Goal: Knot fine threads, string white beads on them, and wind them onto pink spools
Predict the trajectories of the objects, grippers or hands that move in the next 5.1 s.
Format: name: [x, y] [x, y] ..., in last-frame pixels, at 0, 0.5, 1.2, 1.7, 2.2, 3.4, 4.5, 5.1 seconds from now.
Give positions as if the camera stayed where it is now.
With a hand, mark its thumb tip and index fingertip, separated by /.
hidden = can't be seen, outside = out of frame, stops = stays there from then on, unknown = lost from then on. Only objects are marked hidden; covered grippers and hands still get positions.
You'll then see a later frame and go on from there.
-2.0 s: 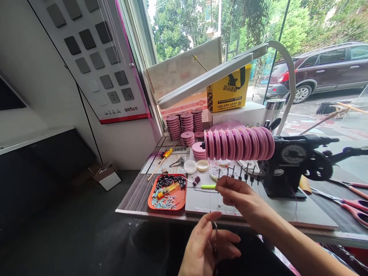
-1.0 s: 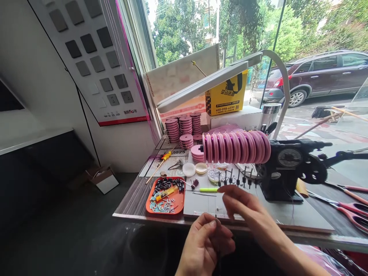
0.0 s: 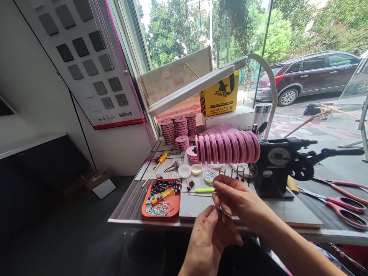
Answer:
fine thread with small dark beads: [219, 212] [213, 223] [213, 227] [212, 226] [212, 223] [211, 214] [211, 222] [211, 223]
left hand: [216, 207]/[225, 210] [213, 245]/[219, 264] [217, 274]/[219, 263] unknown
right hand: [214, 182]/[216, 190] [213, 183]/[217, 189] [215, 181]/[219, 187] [215, 181]/[218, 188] [220, 205]/[219, 214] [211, 188]/[215, 197] stops

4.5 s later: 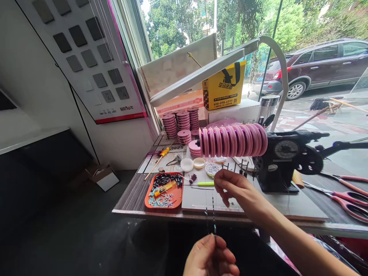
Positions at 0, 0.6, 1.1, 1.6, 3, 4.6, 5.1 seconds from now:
fine thread with small dark beads: [214, 214] [214, 215] [213, 208] [213, 207] [214, 204] stops
fine thread with small dark beads: hidden hidden hidden hidden [223, 199] [219, 211] [220, 211]
right hand: [213, 179]/[219, 188] [214, 178]/[219, 187] [214, 183]/[218, 190] [216, 209]/[221, 221] [232, 185]/[228, 189] [224, 178]/[226, 186] [225, 177]/[228, 184]

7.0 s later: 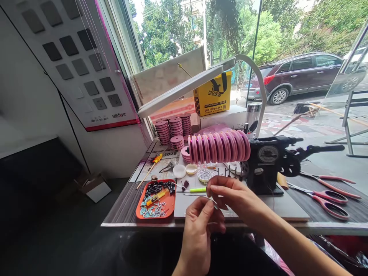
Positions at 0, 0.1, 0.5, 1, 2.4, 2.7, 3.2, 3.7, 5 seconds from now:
fine thread with small dark beads: [212, 202] [214, 211] [209, 219] [209, 220] [208, 219] [209, 218] [210, 217] hidden [210, 215]
fine thread with small dark beads: hidden hidden hidden hidden hidden hidden hidden [216, 204] [221, 214]
left hand: [214, 201]/[217, 209] [214, 207]/[217, 216] [217, 233]/[219, 249] [215, 238]/[220, 252] [215, 228]/[222, 231] [218, 229]/[222, 230] [218, 230]/[222, 230] [218, 222]/[215, 217] [222, 237]/[229, 248]
right hand: [210, 187]/[210, 193] [211, 187]/[211, 193] [212, 187]/[214, 190] [212, 184]/[215, 189] [218, 219]/[221, 231] [217, 222]/[221, 233] [216, 222]/[218, 231] [221, 179]/[218, 172] [221, 181]/[224, 187]

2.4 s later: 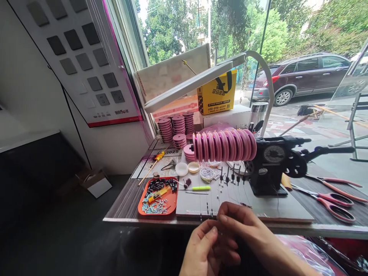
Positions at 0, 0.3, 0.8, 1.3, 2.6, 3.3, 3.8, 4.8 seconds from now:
fine thread with small dark beads: hidden hidden hidden [220, 200] [226, 211] [226, 204] [225, 192] [226, 210]
left hand: [218, 224]/[225, 227] [221, 225]/[226, 226] [222, 227]/[226, 227] [222, 218]/[218, 214] [225, 234]/[233, 244] [238, 225]/[248, 219] [226, 190]/[230, 198] [223, 218]/[228, 232]
right hand: [223, 216]/[225, 227] [221, 218]/[225, 229] [220, 218]/[222, 227] [226, 176]/[222, 169] [227, 178]/[229, 185] [226, 171]/[229, 180] [221, 179]/[226, 186] [222, 177]/[226, 187]

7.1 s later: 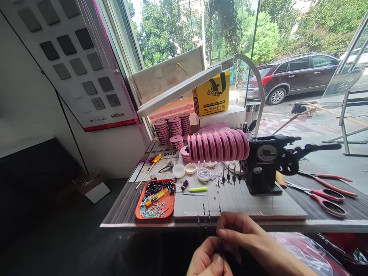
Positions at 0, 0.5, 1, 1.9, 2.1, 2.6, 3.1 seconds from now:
right hand: [219, 231]/[224, 238] [219, 239]/[223, 239] [222, 194]/[216, 190] [220, 187]/[224, 195] [220, 202]/[223, 213] [226, 189]/[224, 193] [221, 202]/[224, 213]

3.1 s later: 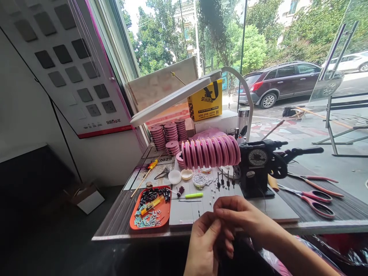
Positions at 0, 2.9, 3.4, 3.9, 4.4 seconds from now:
fine thread with small dark beads: hidden [219, 216] [221, 179] [219, 217] [219, 216]
left hand: [222, 215]/[225, 221] outside/[231, 263] [227, 185]/[229, 194] [220, 235]/[220, 246] [219, 248]/[221, 265]
right hand: [215, 210]/[219, 220] [222, 179]/[223, 184] [221, 180]/[224, 187] [217, 185]/[220, 192] [218, 185]/[220, 192]

